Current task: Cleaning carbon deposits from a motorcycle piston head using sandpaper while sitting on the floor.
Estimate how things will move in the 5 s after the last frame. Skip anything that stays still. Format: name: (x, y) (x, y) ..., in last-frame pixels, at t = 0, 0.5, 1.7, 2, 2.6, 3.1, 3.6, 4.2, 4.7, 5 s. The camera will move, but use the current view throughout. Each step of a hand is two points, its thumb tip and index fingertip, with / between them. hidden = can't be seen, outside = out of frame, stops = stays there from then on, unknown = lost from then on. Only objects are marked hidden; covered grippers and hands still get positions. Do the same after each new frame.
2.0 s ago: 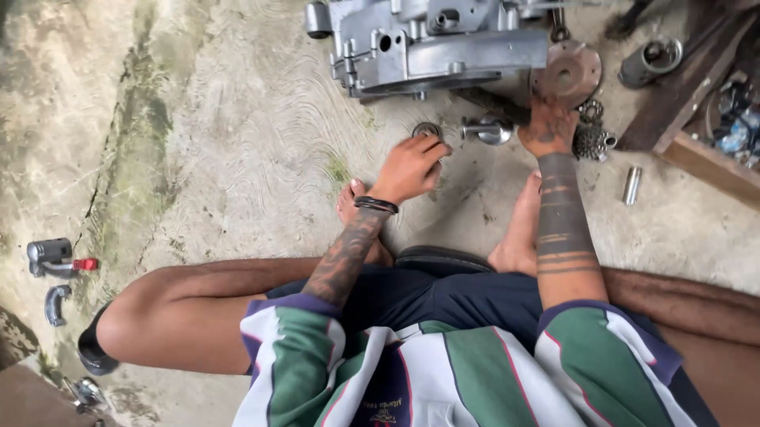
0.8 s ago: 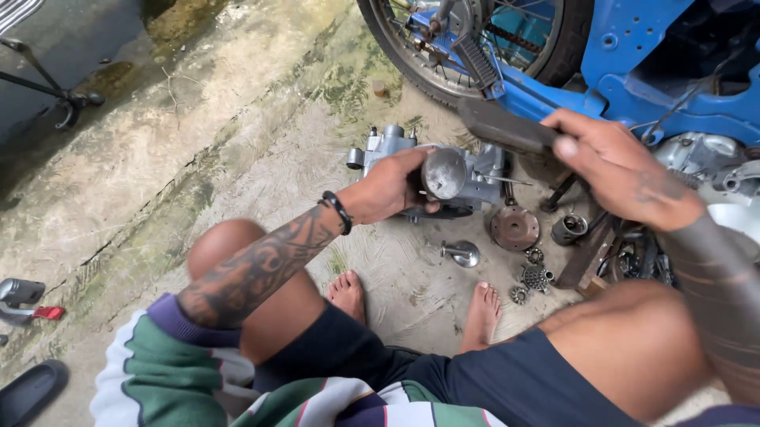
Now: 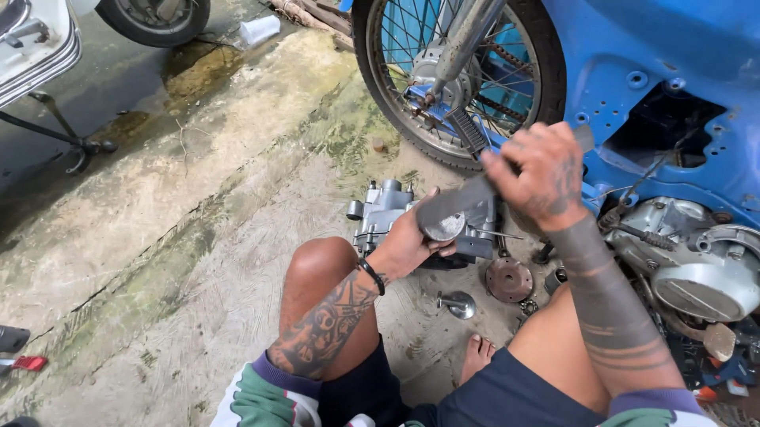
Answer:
round metal piston: (443, 225) (415, 208) (449, 205) (453, 207) (453, 209) (452, 206) (455, 209) (459, 217) (465, 222) (467, 223)
long dark flat sanding block: (493, 184) (446, 204) (472, 209) (478, 214) (481, 209) (504, 182) (490, 201) (490, 210) (507, 184) (513, 178)
left hand: (435, 190)/(452, 215) (407, 179)/(424, 207) (429, 210)/(443, 192) (436, 213)/(445, 196) (437, 212)/(449, 196) (435, 211)/(449, 193) (438, 212)/(453, 196) (441, 217)/(455, 204) (444, 224)/(460, 203) (448, 224)/(461, 205)
right hand: (479, 156)/(512, 173) (439, 165)/(469, 177) (470, 165)/(499, 181) (475, 171)/(506, 187) (475, 169)/(504, 185) (493, 154)/(519, 173) (485, 161)/(511, 179) (481, 166)/(507, 183) (499, 158)/(514, 171) (504, 154)/(519, 166)

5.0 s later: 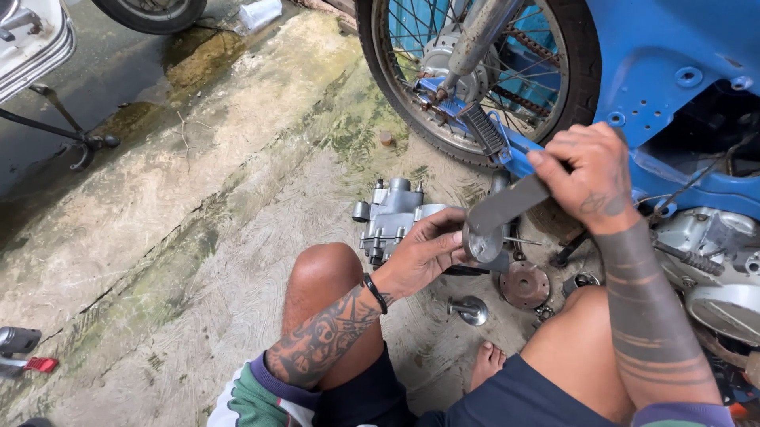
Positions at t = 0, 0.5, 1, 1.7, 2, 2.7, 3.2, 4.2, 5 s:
round metal piston: (481, 240) (479, 235) (485, 247) (481, 232) (479, 229) (478, 239) (472, 228) (469, 219) (460, 215)
long dark flat sanding block: (532, 190) (508, 225) (520, 208) (507, 230) (500, 230) (509, 208) (501, 228) (509, 214) (505, 214)
left hand: (461, 241)/(475, 220) (461, 241)/(474, 222) (464, 242)/(477, 221) (461, 242)/(475, 221) (459, 237)/(473, 217) (454, 234)/(467, 214) (457, 236)/(471, 215) (450, 227)/(465, 205) (444, 222)/(460, 201)
right hand: (523, 164)/(539, 177) (502, 178)/(531, 196) (509, 173)/(536, 192) (498, 182)/(526, 200) (494, 184)/(521, 200) (507, 166)/(533, 189) (495, 184)/(522, 204) (509, 169)/(534, 190) (498, 178)/(527, 196)

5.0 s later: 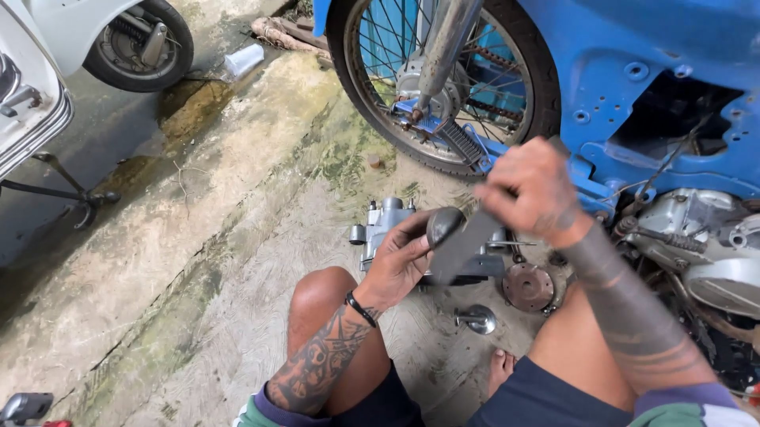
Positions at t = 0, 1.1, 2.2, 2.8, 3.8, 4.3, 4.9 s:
long dark flat sanding block: (486, 221) (499, 209) (491, 221) (500, 208) (488, 215) (491, 206) (482, 218)
right hand: (473, 187)/(504, 200) (492, 174)/(516, 182) (480, 184)/(504, 191) (492, 175)/(509, 188) (480, 182)/(503, 192) (486, 173)/(501, 178) (473, 179)/(499, 193)

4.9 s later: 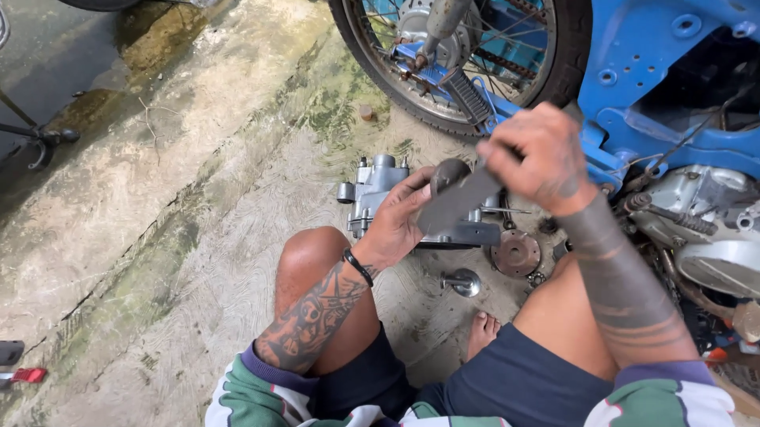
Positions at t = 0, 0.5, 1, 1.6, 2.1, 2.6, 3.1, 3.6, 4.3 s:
round metal piston: (449, 179) (447, 183) (449, 184) (450, 183) (446, 186) (446, 181) (446, 183) (448, 186) (453, 197)
long dark flat sanding block: (487, 181) (493, 173) (500, 168) (487, 189) (496, 168) (486, 178) (482, 184) (496, 156) (504, 153)
right hand: (483, 137)/(507, 155) (489, 139)/(514, 158) (500, 134)/(525, 155) (481, 144)/(509, 159) (491, 135)/(519, 155) (486, 136)/(511, 153) (478, 143)/(505, 160) (496, 123)/(522, 144) (500, 126)/(526, 148)

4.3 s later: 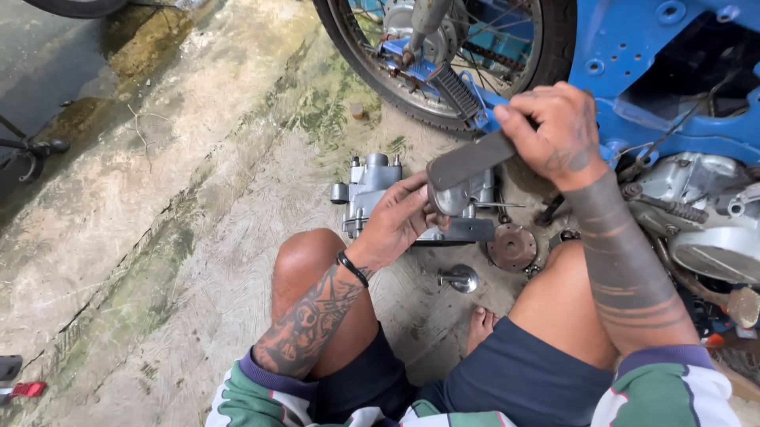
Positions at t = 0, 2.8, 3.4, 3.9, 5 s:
round metal piston: (446, 193) (457, 321) (432, 189) (391, 176) (444, 183)
long dark flat sanding block: (496, 147) (677, 265) (425, 46) (450, 112) (489, 173)
left hand: (423, 190)/(445, 175) (435, 301)/(464, 323) (401, 128)/(451, 153) (365, 164)/(383, 136) (417, 185)/(435, 143)
right hand: (491, 120)/(518, 141) (640, 286)/(656, 223) (425, 104)/(439, 31) (460, 144)/(446, 93) (493, 195)/(469, 133)

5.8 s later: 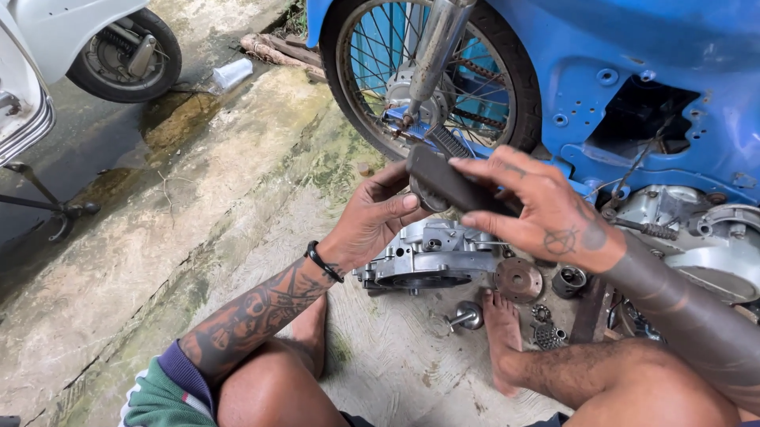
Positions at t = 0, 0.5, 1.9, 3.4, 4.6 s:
round metal piston: (429, 193) (421, 197) (409, 169) stops
long dark flat sanding block: (473, 196) (466, 205) (482, 205) (474, 213) (468, 222)
left hand: (412, 204)/(421, 163) (411, 205)/(417, 158) (406, 197)/(400, 146) (398, 192)/(402, 147) (415, 205)/(403, 153)
right hand: (469, 221)/(455, 160) (463, 227)/(448, 165) (462, 221)/(456, 163) (461, 226)/(455, 171) (456, 235)/(453, 175)

